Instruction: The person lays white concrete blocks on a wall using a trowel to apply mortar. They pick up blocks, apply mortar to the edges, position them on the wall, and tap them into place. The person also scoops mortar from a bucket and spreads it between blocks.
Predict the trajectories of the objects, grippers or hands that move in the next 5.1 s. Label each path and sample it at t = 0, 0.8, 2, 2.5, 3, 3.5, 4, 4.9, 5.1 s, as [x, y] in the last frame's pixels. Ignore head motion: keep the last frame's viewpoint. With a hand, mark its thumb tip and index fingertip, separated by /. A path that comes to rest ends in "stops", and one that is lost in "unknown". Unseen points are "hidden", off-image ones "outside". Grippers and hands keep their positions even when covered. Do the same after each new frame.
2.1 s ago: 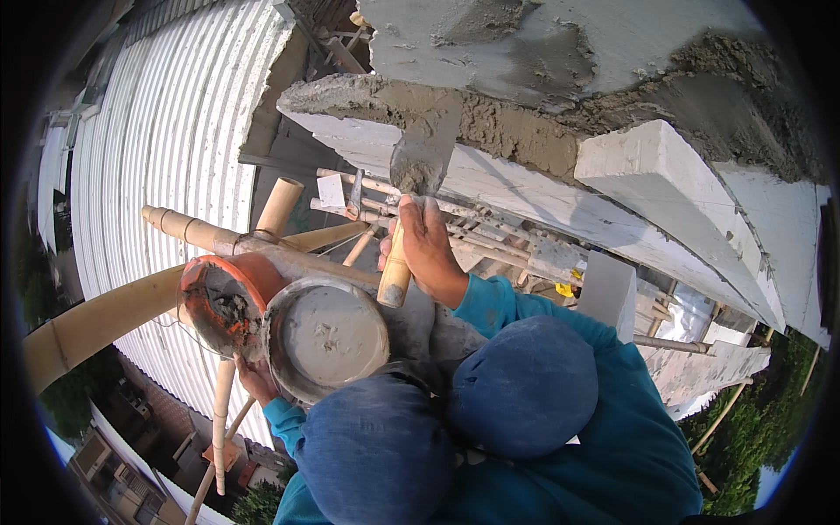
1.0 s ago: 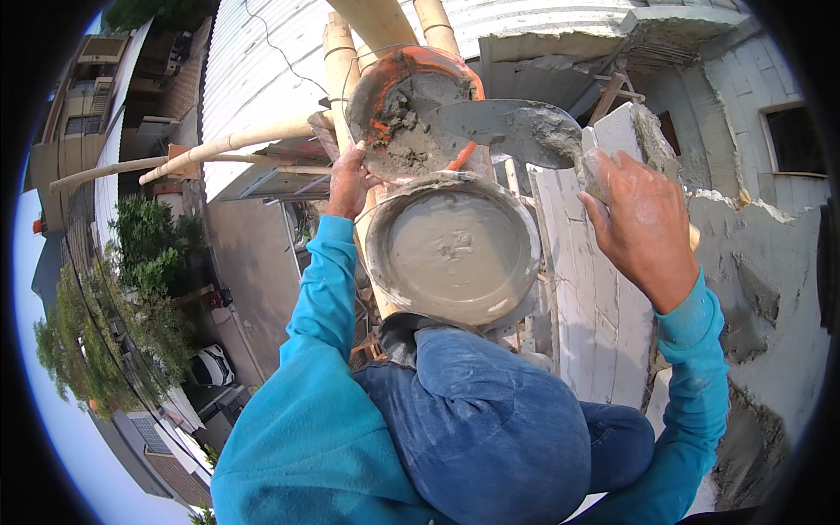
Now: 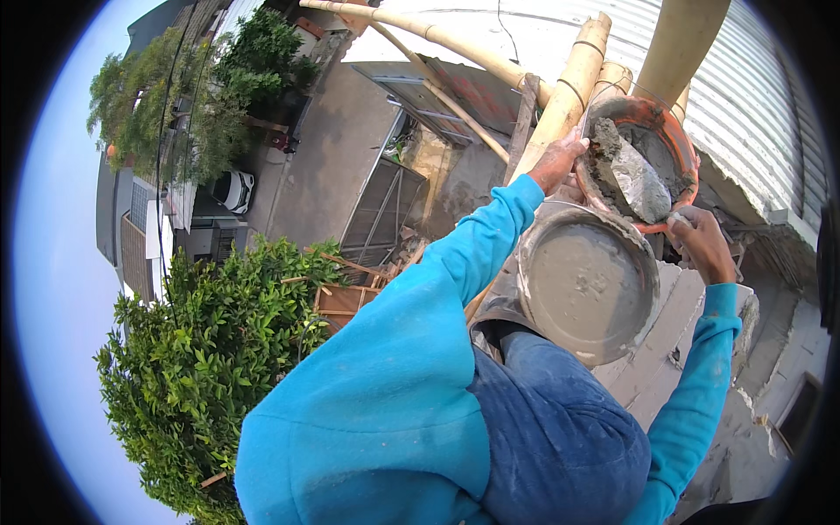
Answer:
steel trowel with wooden handle: [648, 197] [684, 338] [692, 357] [693, 360] [704, 352] [691, 186] [673, 174] [741, 312] [760, 383]
orange mortar bucket: [638, 160] [609, 156] [601, 149] [600, 145] [603, 149] [609, 157] [603, 144] [605, 155] [604, 153]
left hand: [586, 143]/[588, 138] [555, 138]/[564, 142] [548, 132]/[557, 135] [548, 130]/[555, 133] [550, 137]/[559, 138] [559, 144]/[565, 146] [562, 147]/[564, 145] [550, 139]/[561, 145] [548, 136]/[558, 142]
right hand: [672, 221]/[671, 228] [678, 385]/[676, 377] [663, 355]/[670, 365] [659, 358]/[665, 368] [667, 374]/[683, 375] [701, 237]/[701, 225] [623, 178]/[626, 171] [734, 368]/[738, 355] [728, 407]/[743, 405]

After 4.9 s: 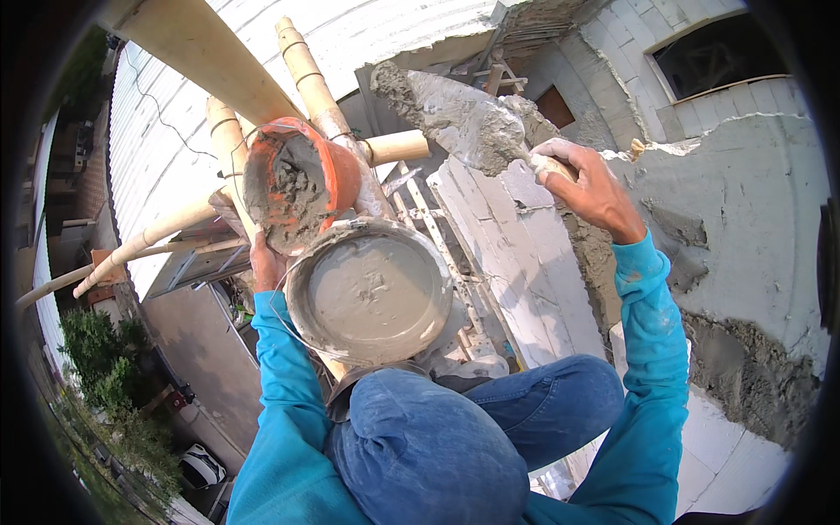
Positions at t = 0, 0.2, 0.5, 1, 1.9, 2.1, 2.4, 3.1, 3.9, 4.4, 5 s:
steel trowel with wooden handle: [491, 138] [593, 137] [565, 145] [532, 184] [557, 254] [574, 282] [568, 290] [574, 316] [452, 261] [467, 275] [422, 309]
orange mortar bucket: [298, 184] [298, 183] [298, 185] [293, 184] [286, 174] [284, 173] [284, 172] [286, 174] [305, 186] stops
grey mortar bucket: [369, 291] [369, 291] [369, 291] [369, 291] [369, 291] [369, 291] [369, 291] [369, 291] [367, 295] [386, 292] [412, 293]
left hand: [259, 228]/[272, 217] [256, 227]/[269, 217] [257, 227]/[269, 216] [251, 224]/[263, 217] [248, 219]/[255, 214] [248, 220]/[254, 215] [248, 216]/[252, 211] [250, 232]/[253, 225] [285, 304]/[299, 287] [304, 305]/[301, 283] [319, 294]/[314, 273]
right hand: [543, 176]/[538, 158] [592, 189]/[603, 168] [573, 191]/[584, 171] [509, 224]/[527, 219] [536, 290]/[545, 286] [545, 313]/[553, 311] [545, 323]/[559, 319] [542, 349]/[553, 346] [522, 258]/[509, 236] [528, 266]/[518, 243] [464, 321]/[466, 304]

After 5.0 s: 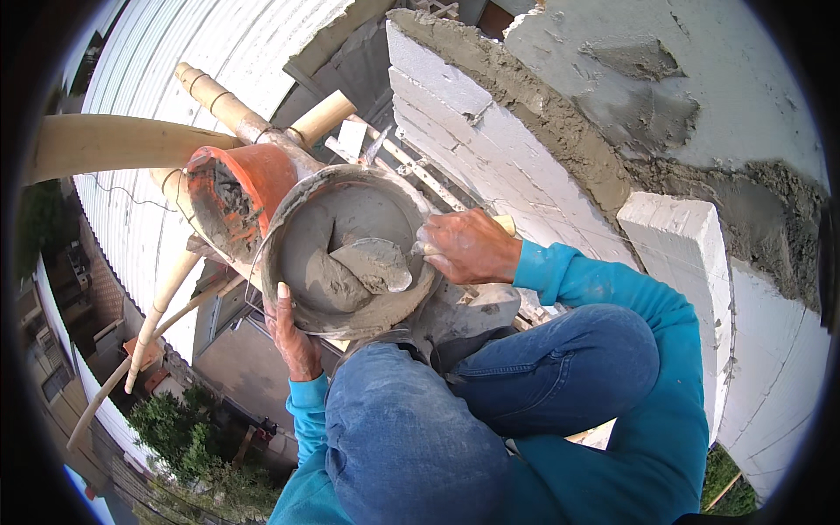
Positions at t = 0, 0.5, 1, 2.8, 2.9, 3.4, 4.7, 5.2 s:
steel trowel with wooden handle: [387, 262] [424, 265] [582, 194] [625, 146] [505, 194] [419, 276] [690, 196] [707, 195]
grey mortar bucket: [350, 252] [350, 246] [359, 244] [350, 241] [353, 240] [368, 232] [384, 233] [381, 227]
left hand: [279, 288]/[277, 269] [273, 277]/[278, 256] [275, 275]/[275, 254] [287, 260]/[286, 243] [286, 254]/[287, 237] [302, 241]/[303, 223] [296, 237]/[297, 227] [293, 235]/[294, 229]
right hand: [437, 259]/[434, 240] [457, 279]/[454, 256] [585, 239]/[589, 227] [657, 208]/[663, 188] [571, 225]/[567, 200] [469, 289]/[463, 270] [708, 256]/[722, 240] [726, 265]/[743, 237]

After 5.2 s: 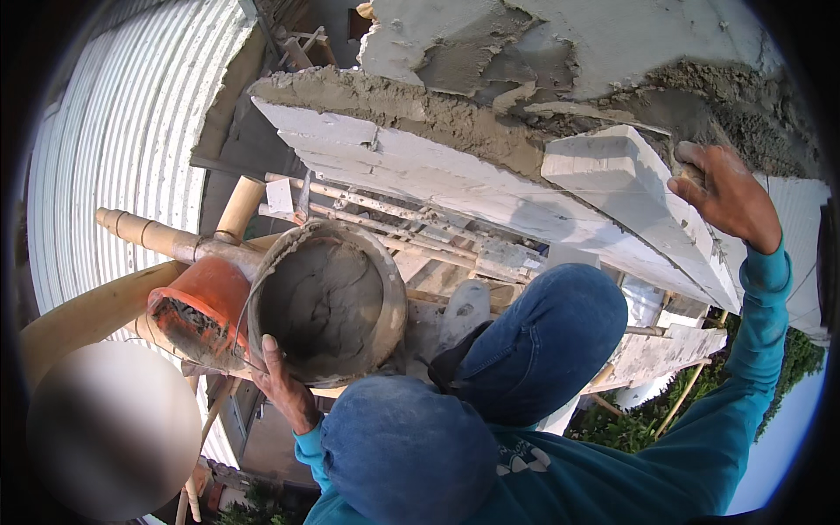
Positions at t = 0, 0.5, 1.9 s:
steel trowel with wooden handle: [617, 121] [581, 89] [619, 183]
right hand: [664, 181]/[671, 143] [641, 133]/[643, 126] [667, 235]/[672, 201]

